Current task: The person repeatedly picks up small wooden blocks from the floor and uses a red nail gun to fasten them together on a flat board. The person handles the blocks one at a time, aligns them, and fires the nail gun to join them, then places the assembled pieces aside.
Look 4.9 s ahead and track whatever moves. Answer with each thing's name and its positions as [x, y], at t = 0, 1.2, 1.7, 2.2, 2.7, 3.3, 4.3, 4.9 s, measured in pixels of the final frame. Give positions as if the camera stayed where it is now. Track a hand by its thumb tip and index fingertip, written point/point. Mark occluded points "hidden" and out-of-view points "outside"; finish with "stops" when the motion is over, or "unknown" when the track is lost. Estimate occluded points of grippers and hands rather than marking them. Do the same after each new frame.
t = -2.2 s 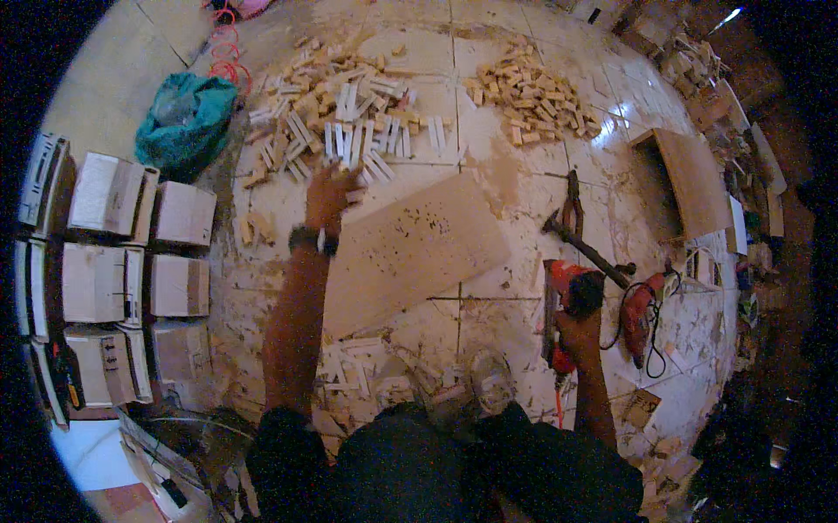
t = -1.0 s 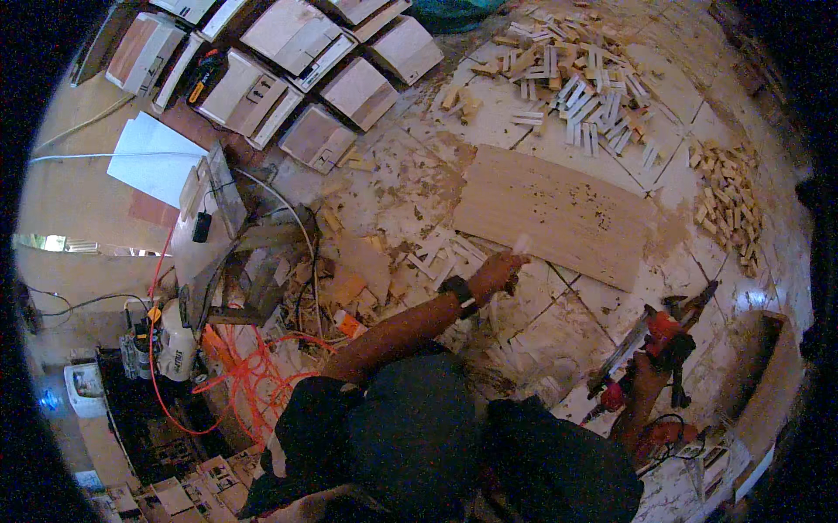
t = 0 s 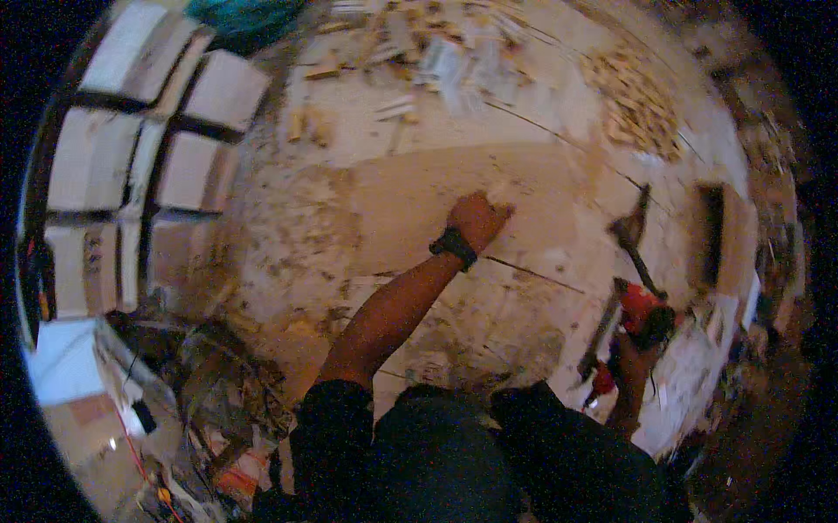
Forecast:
red nail gun: [634, 322] [606, 302] [605, 296] [595, 285] [595, 283] [595, 280] [569, 253] [583, 256]
small wooden block: [499, 194] [529, 220] stops
thin white strip: hidden [517, 202] [525, 232] [530, 234] [520, 231] [527, 236] [525, 237] [531, 232]
thin white strip: hidden [510, 197] [516, 227] stops
left hand: [503, 219]/[484, 215] [521, 209]/[507, 194] [516, 238]/[514, 235] [519, 237]/[512, 236] [516, 240]/[516, 236] [522, 243]/[517, 249] stops
right hand: [623, 332]/[632, 323] [590, 324]/[599, 306] [588, 315]/[597, 300] [582, 310]/[590, 293] [582, 308]/[589, 288] [581, 304]/[588, 287] [565, 280]/[569, 270] [573, 280]/[577, 263]

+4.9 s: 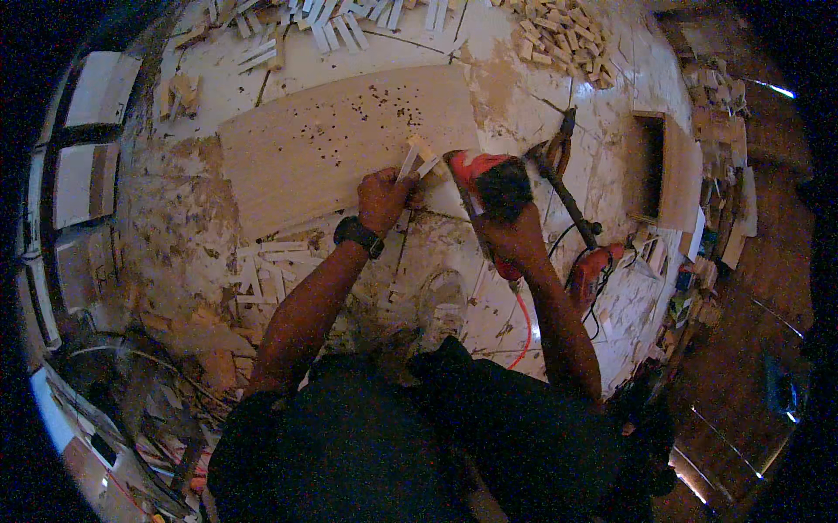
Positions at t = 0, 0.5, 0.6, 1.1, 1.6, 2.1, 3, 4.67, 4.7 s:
red nail gun: [490, 190] [487, 186] [479, 181] [470, 173] [467, 177] [524, 212] [518, 214] [542, 234] [543, 231]
small wooden block: [423, 150] [423, 150] [423, 150] [423, 150] [423, 150] [427, 157] [169, 129] stops
thin white strip: [427, 167] [416, 178] [416, 178] [416, 178] [416, 178] [408, 171] [173, 148] stops
thin white strip: [407, 162] [415, 158] [415, 157] [415, 161] [416, 160] [408, 153] [413, 85] hidden hidden
left hand: [414, 177]/[409, 186] [408, 173]/[403, 178] [409, 174]/[401, 179] [411, 173]/[405, 176] [413, 170]/[401, 176] [398, 181]/[402, 166] [418, 102]/[402, 72] [150, 274]/[129, 272] [147, 283]/[128, 281]
right hand: [479, 218]/[483, 198] [482, 218]/[485, 194] [472, 213]/[477, 193] [465, 205]/[471, 198] [459, 201]/[463, 186] [508, 236]/[515, 221] [507, 230]/[514, 214] [529, 256]/[537, 248] [531, 254]/[538, 246]

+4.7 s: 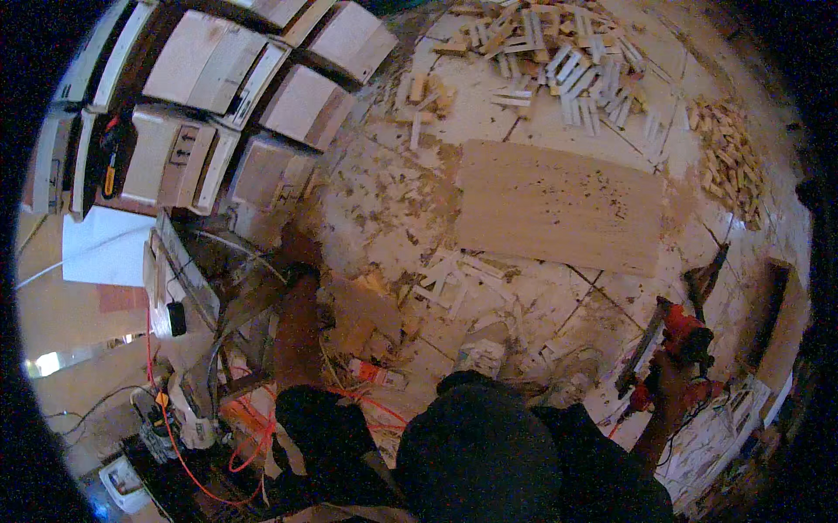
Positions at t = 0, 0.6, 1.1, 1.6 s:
small wooden block: hidden [566, 246] [607, 251] [607, 251]
left hand: [313, 227]/[294, 215] [562, 256]/[556, 235] [572, 301]/[574, 282] [544, 348]/[548, 338]
right hand: [660, 357]/[667, 353] [650, 351]/[659, 341] [644, 361]/[656, 350] [639, 362]/[650, 350]

